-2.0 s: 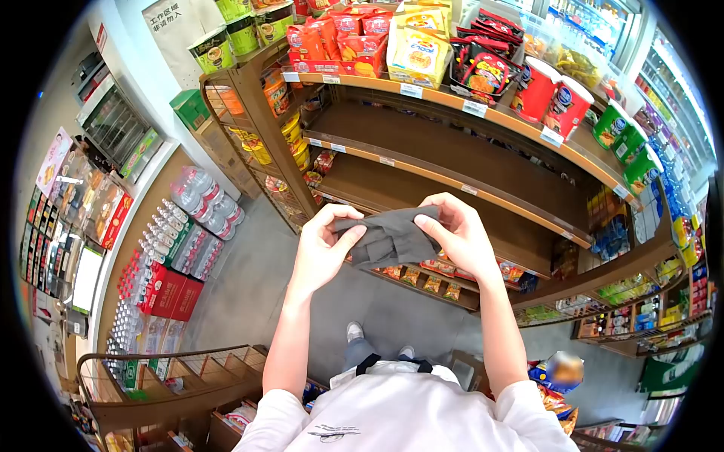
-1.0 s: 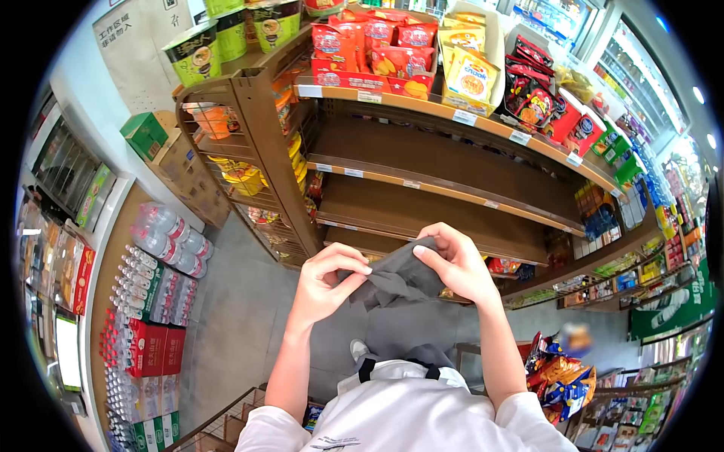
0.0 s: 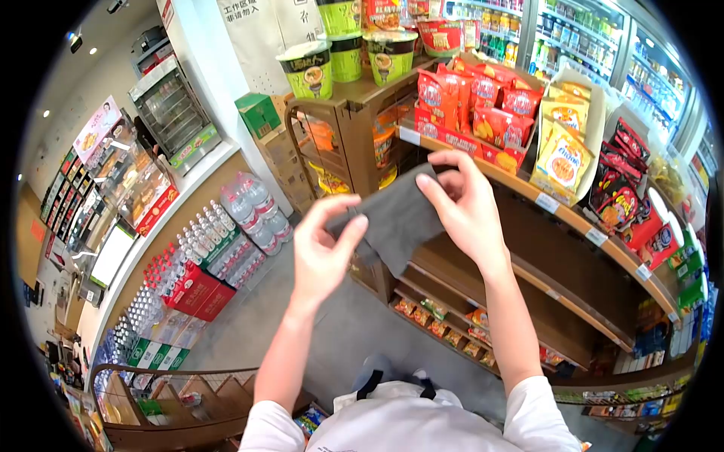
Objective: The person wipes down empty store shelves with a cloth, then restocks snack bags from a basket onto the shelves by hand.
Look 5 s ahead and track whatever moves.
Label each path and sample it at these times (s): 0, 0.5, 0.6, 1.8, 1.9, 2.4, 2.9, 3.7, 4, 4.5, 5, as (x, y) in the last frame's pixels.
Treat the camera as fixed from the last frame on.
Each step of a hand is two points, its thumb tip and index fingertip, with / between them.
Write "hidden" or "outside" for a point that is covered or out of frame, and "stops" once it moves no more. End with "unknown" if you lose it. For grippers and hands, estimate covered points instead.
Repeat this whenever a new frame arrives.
dark gray cloth: (394, 218) (345, 87) (345, 94) hidden hidden hidden hidden hidden hidden hidden hidden
blue and orange snack bag: hidden hidden hidden outside outside outside outside outside outside (515, 433) (507, 428)
left hand: (364, 220)/(357, 200) (323, 79)/(315, 66) (324, 86)/(319, 74) (495, 339)/(469, 351) (524, 387)/(499, 391) outside outside outside outside (502, 431)/(502, 420) (490, 425)/(490, 414)
right hand: (422, 182)/(432, 163) (364, 58)/(382, 50) (368, 67)/(379, 57) (535, 404)/(519, 406) (542, 433)/(528, 431) outside outside outside unknown

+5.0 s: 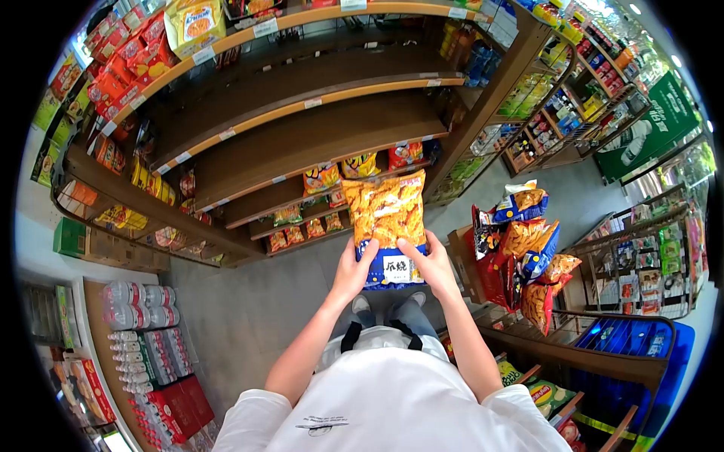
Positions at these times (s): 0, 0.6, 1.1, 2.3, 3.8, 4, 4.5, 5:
blue and orange snack bag: (388, 227) (413, 194) (425, 142) (410, 84) (410, 97) stops
left hand: (374, 241)/(372, 235) (404, 206)/(392, 201) (420, 149)/(413, 148) (404, 91)/(399, 80) (455, 209)/(458, 213) (473, 220)/(475, 220) (504, 227)/(504, 228) (507, 215)/(505, 217)
right hand: (400, 242)/(410, 231) (431, 201)/(439, 198) (444, 146)/(452, 138) (403, 101)/(425, 91) (478, 219)/(473, 225) (500, 227)/(494, 237) (568, 212)/(560, 215) (544, 195)/(545, 202)

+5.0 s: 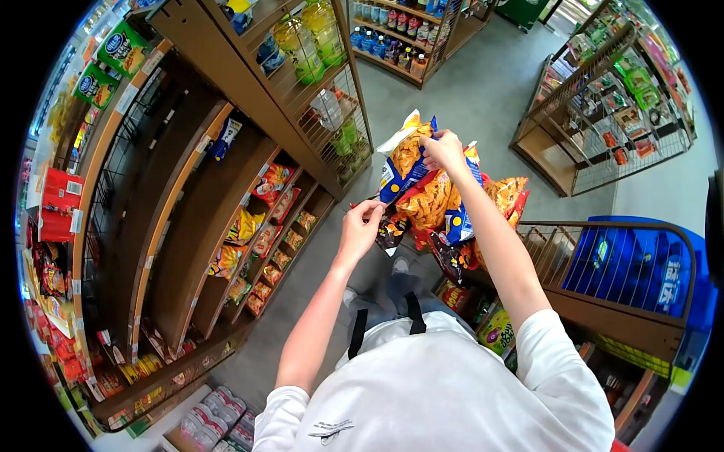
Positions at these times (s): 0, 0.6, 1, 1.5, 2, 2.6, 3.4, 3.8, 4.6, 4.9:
blue and orange snack bag: (407, 162) (409, 164) (349, 188) (270, 270) (226, 287) (231, 291) (235, 304) (264, 287) (228, 184) (222, 158)
left hand: (381, 207)/(384, 206) (345, 228)/(351, 226) (290, 220)/(289, 196) (245, 312)/(255, 270) (217, 328)/(210, 301) (223, 329)/(217, 303) (242, 339)/(222, 316) (271, 317)/(249, 297) (227, 203)/(204, 189) (231, 175)/(222, 170)
right hand: (423, 140)/(434, 141) (423, 132)/(434, 127) (367, 172)/(348, 144) (213, 182)/(211, 186) (209, 302)/(226, 278) (214, 302)/(230, 279) (235, 318)/(239, 296) (273, 303)/(269, 281) (241, 178)/(232, 159) (240, 155)/(239, 135)

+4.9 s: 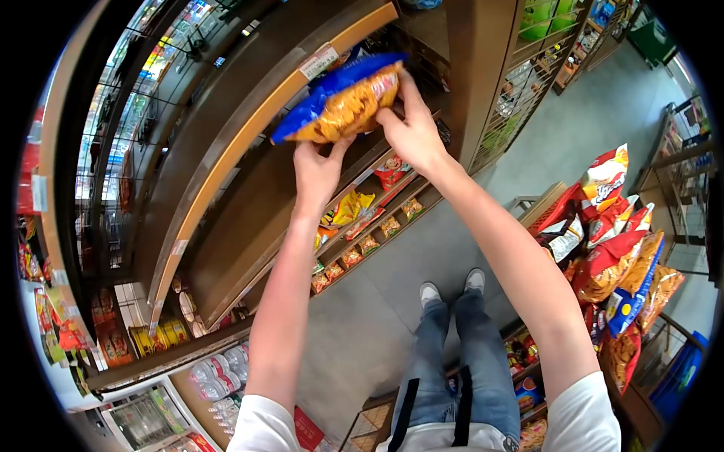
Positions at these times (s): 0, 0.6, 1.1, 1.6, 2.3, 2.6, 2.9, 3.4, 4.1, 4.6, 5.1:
blue and orange snack bag: (342, 104) (338, 83) (354, 78) (360, 87) stops
blue and orange snack bag: (633, 285) (633, 285) (633, 285) (633, 285) (633, 285) (638, 282) (629, 281) (637, 287) (679, 327) outside (367, 359)
left hand: (350, 136)/(335, 123) (361, 110)/(332, 100) (362, 103)/(317, 102) (429, 271)/(443, 284) (622, 351)/(606, 333) (624, 330)/(600, 318) (619, 323)/(604, 297) (622, 324)/(615, 310) (623, 385)/(621, 339) outside/(392, 413) (369, 433)/(360, 381)
right hand: (383, 108)/(385, 74) (348, 57)/(384, 46) (363, 104)/(390, 71) (496, 331)/(493, 331) (682, 331)/(684, 324) (670, 238)/(670, 226) (652, 238)/(648, 233) (666, 241)/(661, 233) unknown

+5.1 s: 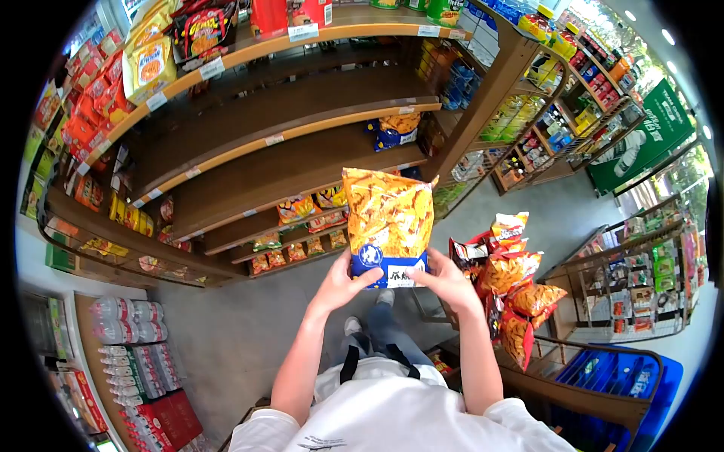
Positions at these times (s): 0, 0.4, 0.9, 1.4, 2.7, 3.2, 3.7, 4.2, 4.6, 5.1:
blue and orange snack bag: (388, 226) (374, 196) (390, 131) (391, 135) (408, 137) stops
left hand: (380, 271)/(373, 247) (377, 225)/(363, 206) (391, 160)/(386, 142) (385, 159)/(382, 154) (409, 134)/(406, 133) (407, 113)/(398, 117) (383, 158)/(376, 159) (365, 254)/(369, 265) (387, 274)/(387, 271) (441, 302)/(437, 301)
right hand: (408, 270)/(413, 250) (393, 216)/(404, 196) (413, 151)/(425, 133) (415, 148)/(427, 131) (410, 158)/(430, 153) (417, 135)/(433, 129) (416, 160)/(427, 157) (429, 270)/(428, 279) (447, 296)/(445, 291) (524, 337)/(526, 335)

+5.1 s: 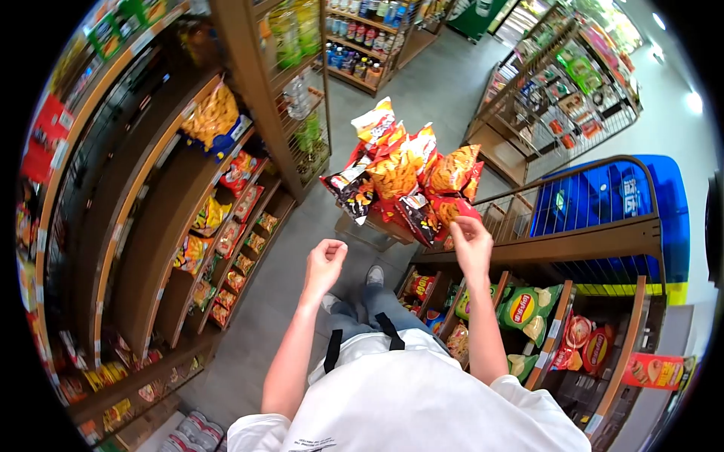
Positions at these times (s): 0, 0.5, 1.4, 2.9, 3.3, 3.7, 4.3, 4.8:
red and orange snack bag: (456, 211) (458, 215) (475, 231) (200, 246) (194, 227) (222, 224) (178, 213) (148, 189)
left hand: (344, 246)/(343, 247) (413, 237)/(408, 235) (420, 256)/(416, 196) (200, 281)/(181, 259) (206, 254)/(184, 243) (241, 247)/(210, 252) (202, 243)/(178, 255) (165, 211)/(138, 213)
right hand: (454, 223)/(456, 219) (463, 236)/(478, 209) (500, 251)/(505, 212) (215, 261)/(209, 233) (212, 239)/(196, 201) (244, 235)/(237, 205) (211, 222)/(199, 198) (170, 199)/(161, 173)

